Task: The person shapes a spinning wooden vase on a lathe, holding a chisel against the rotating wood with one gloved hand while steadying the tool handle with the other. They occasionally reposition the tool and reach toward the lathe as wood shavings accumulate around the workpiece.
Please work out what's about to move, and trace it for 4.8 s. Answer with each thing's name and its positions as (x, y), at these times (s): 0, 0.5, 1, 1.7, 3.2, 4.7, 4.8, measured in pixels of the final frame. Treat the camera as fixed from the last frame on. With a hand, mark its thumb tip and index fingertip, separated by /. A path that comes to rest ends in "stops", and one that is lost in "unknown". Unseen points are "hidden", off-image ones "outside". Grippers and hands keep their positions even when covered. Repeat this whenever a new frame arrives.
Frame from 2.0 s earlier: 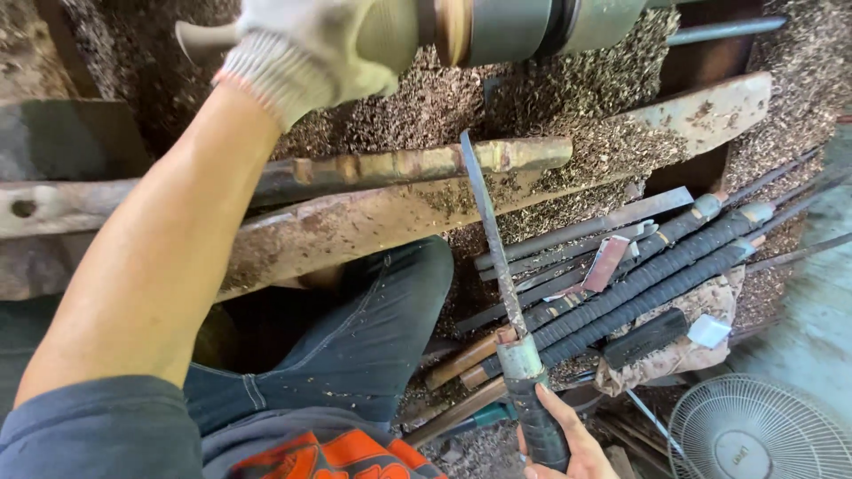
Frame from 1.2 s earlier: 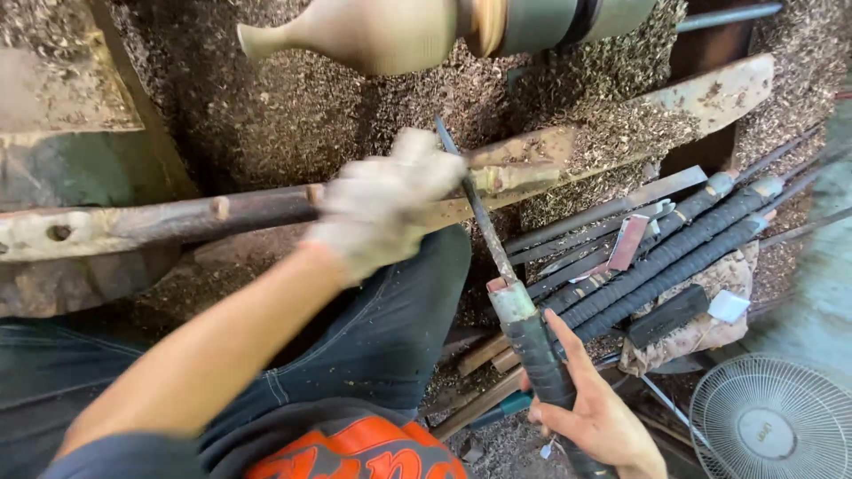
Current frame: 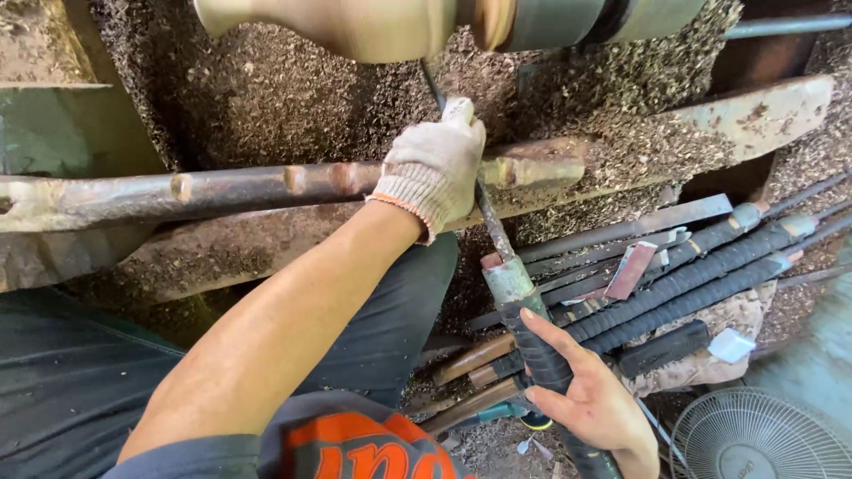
long chisel with black wrapped handle: (509, 281) (502, 283) (507, 281) (518, 270) (522, 262) (493, 271) (491, 272)
left hand: (451, 185)/(465, 147) (461, 173)/(473, 135) (465, 157)/(466, 123) (463, 150)/(458, 117) (462, 162)/(457, 123) (459, 159)/(477, 120) (454, 159)/(483, 103)
right hand: (530, 399)/(525, 319) (514, 398)/(516, 321) (519, 396)/(521, 318) (546, 386)/(542, 310) (553, 371)/(544, 302) (496, 377)/(501, 314) (496, 378)/(505, 312)

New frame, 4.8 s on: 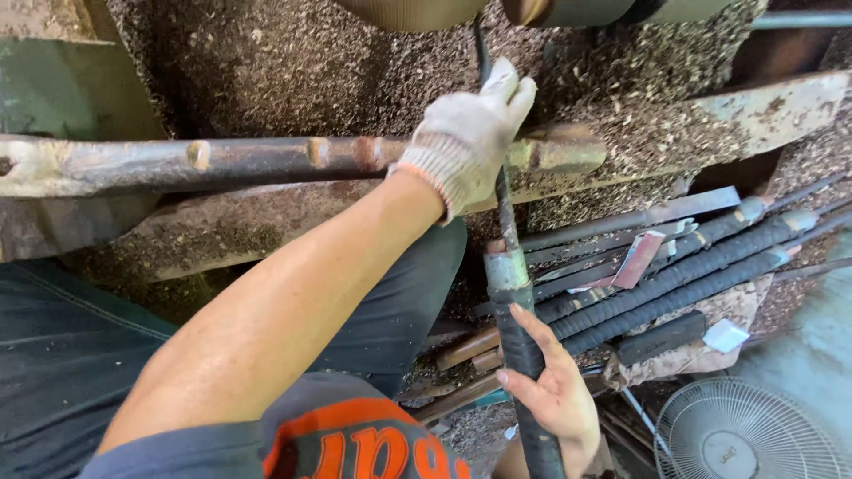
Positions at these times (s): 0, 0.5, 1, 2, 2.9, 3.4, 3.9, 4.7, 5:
long chisel with black wrapped handle: (506, 270) (552, 259) (547, 265) (524, 266) (546, 257) (529, 262) stops
left hand: (477, 150)/(513, 93) (480, 138)/(487, 110) (484, 154)/(487, 111) (496, 109)/(493, 87) (488, 137)/(490, 89) (488, 139)/(490, 87) (495, 122)/(492, 92) (489, 126)/(494, 98) (486, 135)/(495, 98)
right hand: (503, 379)/(515, 312) (586, 380)/(585, 281) (569, 388)/(563, 308) (533, 382)/(540, 312) (570, 371)/(563, 302) (541, 375)/(540, 308) (534, 376)/(534, 310) (532, 381)/(537, 311) (540, 385)/(546, 308)

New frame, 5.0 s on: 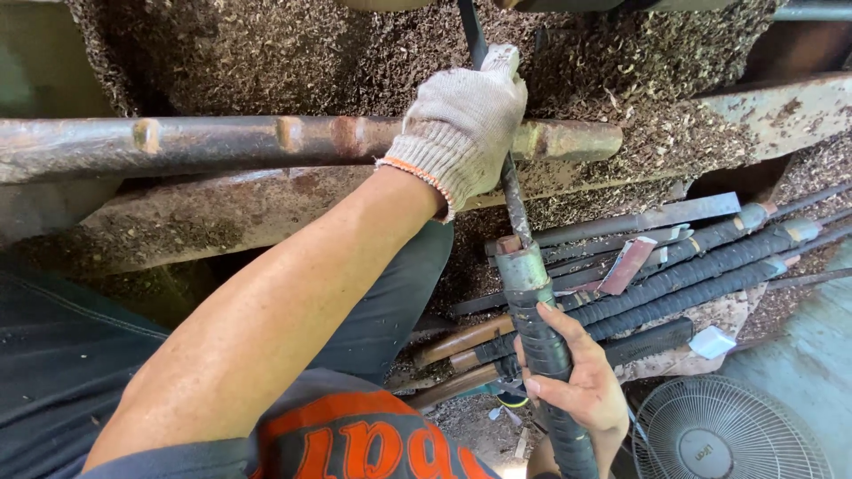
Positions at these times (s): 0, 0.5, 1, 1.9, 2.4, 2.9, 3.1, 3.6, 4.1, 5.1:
long chisel with black wrapped handle: (520, 267) (521, 270) (517, 270) (515, 268) (506, 264) (502, 259) (528, 310) (521, 322) (530, 298) (517, 291)
notched tool rest bar with holes: (146, 144) (146, 144) (146, 144) (146, 144) (146, 144) (146, 144) (146, 144) (146, 144) (224, 145) (142, 79)
left hand: (485, 131)/(495, 93) (491, 127)/(493, 91) (491, 121)/(494, 89) (489, 127)/(497, 93) (509, 102)/(505, 85) (480, 126)/(502, 85) (489, 146)/(540, 87) (484, 54)/outside (234, 139)/(233, 130) (514, 405)/(543, 368)
right hand: (533, 389)/(542, 310) (534, 389)/(544, 310) (521, 388)/(532, 312) (516, 386)/(529, 311) (496, 382)/(516, 309) (495, 383)/(513, 305) (521, 420)/(541, 355) (507, 422)/(546, 342) (521, 399)/(559, 314) (520, 404)/(549, 305)

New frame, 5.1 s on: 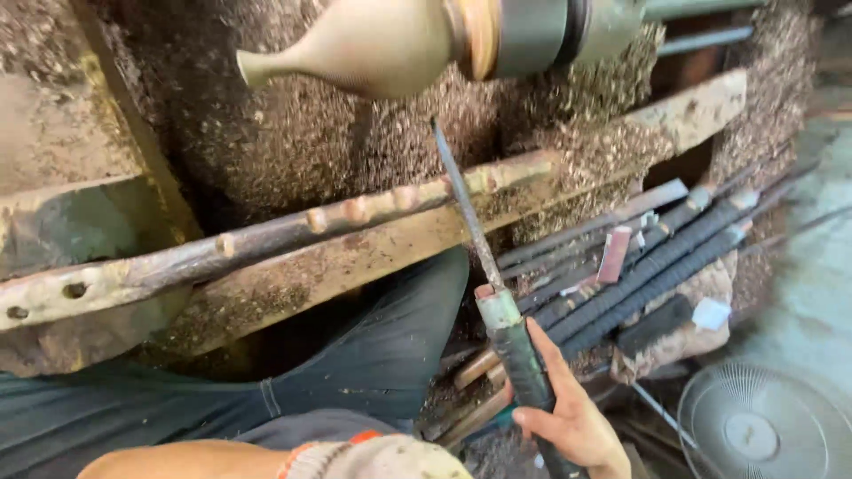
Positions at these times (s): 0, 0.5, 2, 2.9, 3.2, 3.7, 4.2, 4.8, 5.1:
long chisel with black wrapped handle: (499, 311) (488, 286) (459, 287) (478, 278) (502, 266) (503, 267) (480, 274) (463, 282) (495, 287)
left hand: (471, 407)/(487, 373) (428, 193)/(447, 151) (426, 198)/(427, 168) (434, 189)/(433, 166) (445, 187)/(439, 164) (449, 195)/(443, 164) (448, 192)/(447, 151) (440, 192)/(462, 151) (444, 167)/(463, 142)
right hand: (520, 415)/(531, 319) (519, 399)/(519, 305) (469, 401)/(484, 322) (497, 386)/(503, 311) (542, 370)/(537, 295) (535, 376)/(532, 299) (494, 383)/(501, 313) (458, 388)/(476, 321) (517, 393)/(513, 323)

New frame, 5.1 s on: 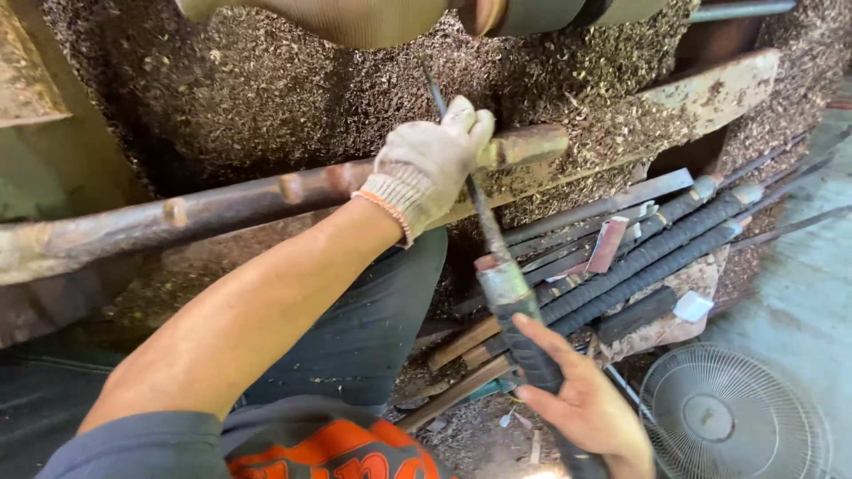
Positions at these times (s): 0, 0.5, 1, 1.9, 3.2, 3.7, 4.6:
long chisel with black wrapped handle: (503, 283) (552, 249) (550, 252) (525, 262) (519, 261) (523, 258) (547, 248)
left hand: (455, 149)/(478, 121) (467, 176)/(455, 129) (483, 176)/(465, 128) (474, 168)/(470, 131) (479, 162)/(481, 127) (482, 162)/(482, 119) (489, 162)/(478, 133)
right hand: (520, 393)/(519, 320) (603, 357)/(574, 284) (595, 363)/(576, 289) (540, 370)/(540, 306) (531, 367)/(534, 306) (544, 365)/(542, 301) (579, 358)/(563, 290)

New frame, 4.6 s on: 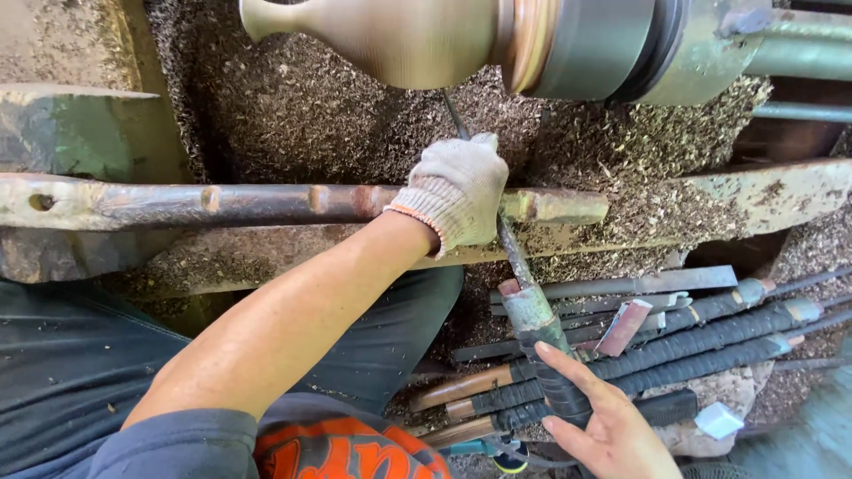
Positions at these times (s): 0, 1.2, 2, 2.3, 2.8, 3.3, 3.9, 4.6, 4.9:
long chisel with black wrapped handle: (527, 309) (501, 319) (501, 308) (516, 306) (507, 306) (490, 304) (547, 307) (560, 312) (550, 313)
left hand: (480, 219)/(473, 189) (472, 218)/(474, 186) (471, 229)/(468, 197) (477, 226)/(468, 196) (481, 227)/(474, 189) (473, 227)/(476, 194) (492, 211)/(496, 183) (511, 223)/(510, 197) (509, 222)/(511, 197)
right hand: (548, 426)/(541, 352) (509, 434)/(510, 364) (508, 414)/(509, 350) (536, 414)/(532, 347) (512, 418)/(516, 348) (480, 409)/(491, 345) (573, 428)/(576, 338) (581, 423)/(577, 348) (564, 423)/(564, 350)

